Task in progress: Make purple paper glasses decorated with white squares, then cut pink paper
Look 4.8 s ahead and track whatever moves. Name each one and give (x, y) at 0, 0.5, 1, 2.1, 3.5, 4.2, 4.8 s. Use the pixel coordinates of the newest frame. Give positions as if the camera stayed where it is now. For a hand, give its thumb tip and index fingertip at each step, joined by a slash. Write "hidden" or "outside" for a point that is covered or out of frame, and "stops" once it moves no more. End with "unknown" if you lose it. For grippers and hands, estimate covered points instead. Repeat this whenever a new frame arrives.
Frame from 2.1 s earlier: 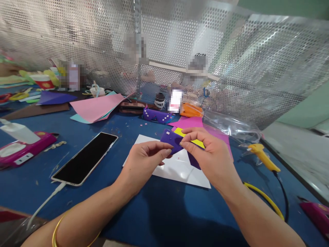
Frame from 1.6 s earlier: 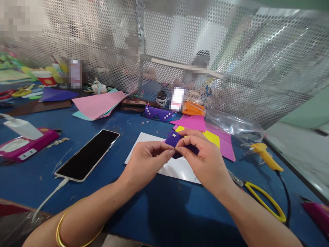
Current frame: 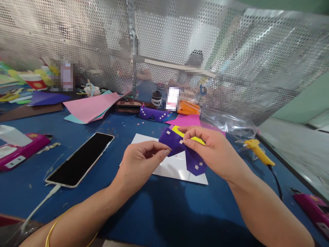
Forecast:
purple paper glasses: (185, 148) (184, 148) (177, 153) (174, 154) (177, 156) (181, 159) (183, 157)
small white paper square: (181, 142) (180, 144) (170, 147) (170, 145) (171, 145) (174, 149) (170, 144)
left hand: (170, 151)/(172, 151) (169, 145)/(164, 146) (170, 144)/(171, 146) (169, 146)/(169, 148) (171, 146)/(174, 146) (173, 151)/(176, 150) (169, 145)/(171, 147)
right hand: (183, 139)/(184, 145) (182, 141)/(182, 146) (176, 144)/(175, 148) (176, 142)/(174, 145) (173, 145)/(175, 137) (175, 142)/(177, 137) (180, 142)/(178, 138)

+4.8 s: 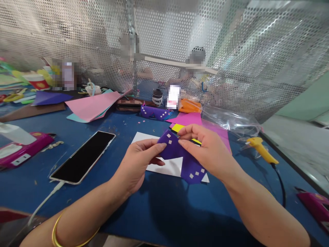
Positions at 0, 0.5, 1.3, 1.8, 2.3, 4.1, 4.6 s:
purple paper glasses: (184, 154) (181, 159) (182, 159) (187, 149) (186, 139) (183, 136) (186, 140)
yellow hot glue gun: (261, 149) (261, 149) (261, 149) (261, 149) hidden (263, 182) (210, 189)
small white paper square: (170, 142) (168, 140) (168, 139) (176, 143) (167, 137) (165, 136) (169, 139)
left hand: (169, 142)/(171, 145) (171, 145)/(169, 150) (170, 145)/(170, 149) (173, 148)/(173, 155) (170, 144)/(168, 148) (169, 145)/(169, 147) (175, 151)/(175, 150)
right hand: (180, 139)/(178, 135) (178, 145)/(175, 139) (178, 144)/(176, 138) (186, 138)/(181, 137) (229, 119)/(223, 114) (230, 178)/(231, 169) (194, 195)/(197, 186)

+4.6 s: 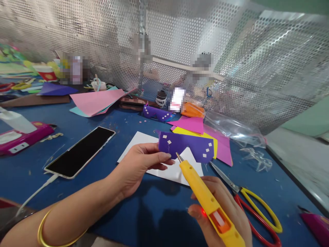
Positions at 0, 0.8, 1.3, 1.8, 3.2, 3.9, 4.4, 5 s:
purple paper glasses: (186, 144) (191, 148) stops
yellow hot glue gun: (208, 201) (208, 201) (207, 200) (207, 201) (207, 201) (208, 201) (207, 202) (222, 212)
right hand: (190, 205)/(193, 194) (189, 200)/(194, 192) (189, 200)/(195, 195) (189, 200)/(197, 198) (189, 199)/(199, 199) (190, 199)/(200, 201) (190, 200)/(196, 195) (200, 210)/(204, 204)

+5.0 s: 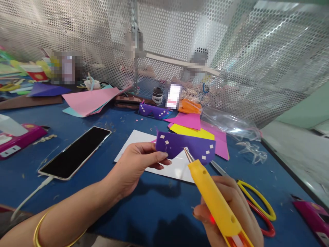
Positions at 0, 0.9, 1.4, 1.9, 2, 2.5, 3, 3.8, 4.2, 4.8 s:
purple paper glasses: (186, 143) (178, 133) (177, 133) (176, 131) (175, 129) (168, 123) (167, 122) (167, 121) (167, 122) (173, 131)
yellow hot glue gun: (216, 204) (264, 140) (253, 145) (256, 151) stops
small white paper square: (167, 142) (159, 134) (158, 133) (157, 132) (156, 131) (149, 126) (148, 124) (148, 124) (149, 125) (157, 132)
left hand: (171, 153)/(171, 152) (163, 144)/(161, 145) (164, 144)/(161, 144) (162, 143)/(160, 143) (161, 142)/(159, 142) (155, 137)/(153, 137) (154, 135)/(151, 135) (153, 135)/(150, 135) (154, 136)/(152, 136) (163, 142)/(161, 144)
right hand: (196, 204)/(199, 198) (252, 137)/(253, 142) (248, 149)/(251, 146) (232, 145)/(233, 144) (204, 154)/(201, 154) (175, 154)/(174, 158) (180, 156)/(174, 156) (176, 162)/(174, 164) (176, 161)/(176, 164) (173, 156)/(172, 159)

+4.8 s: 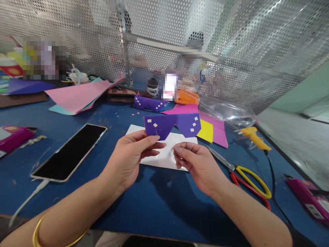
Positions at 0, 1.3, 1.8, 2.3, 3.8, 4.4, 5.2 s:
purple paper glasses: (173, 123) (178, 131) (178, 128) (175, 125) (177, 128) (177, 128) (179, 132)
small white paper square: (155, 125) (158, 129) (157, 128) (158, 127) (161, 130) (160, 130) (162, 131)
small white paper square: (173, 148) (165, 145) (164, 144) (167, 144) (165, 143) (165, 143) (170, 141)
left hand: (163, 135)/(160, 137) (165, 144)/(163, 141) (165, 143)/(163, 139) (166, 143)/(164, 136) (165, 142)/(163, 139) (165, 142)/(162, 138) (167, 146)/(167, 142)
right hand: (174, 149)/(173, 152) (171, 157)/(163, 151) (172, 159)/(163, 146) (172, 149)/(171, 148) (167, 144)/(165, 148) (166, 143)/(164, 148) (176, 145)/(174, 149)

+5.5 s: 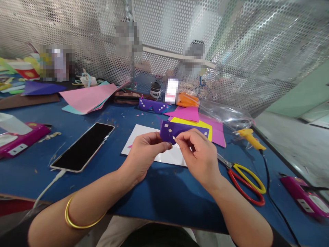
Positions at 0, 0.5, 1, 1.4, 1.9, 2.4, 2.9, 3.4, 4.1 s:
purple paper glasses: (183, 130) (182, 130) (184, 130) (184, 131) (184, 131) (180, 122) (193, 129) (207, 117) (187, 111)
small white paper square: (170, 130) (171, 132) (172, 132) (169, 129) (169, 129) (162, 123) (172, 126) (188, 127) (179, 126)
small white paper square: (174, 138) (174, 137) (174, 137) (172, 134) (170, 131) (167, 127) (176, 132) (194, 129) (184, 124)
left hand: (174, 145)/(174, 140) (175, 146)/(175, 141) (175, 146)/(174, 142) (173, 143)/(172, 140) (174, 143)/(173, 140) (169, 136)/(167, 135) (179, 140)/(172, 137) (171, 121)/(168, 119) (183, 120)/(182, 125)
right hand: (180, 139)/(177, 143) (180, 140)/(178, 143) (181, 140)/(181, 141) (183, 151)/(177, 137) (184, 151)/(175, 136) (189, 156)/(186, 154) (181, 139)/(179, 140) (201, 130)/(199, 134) (214, 128)/(206, 136)

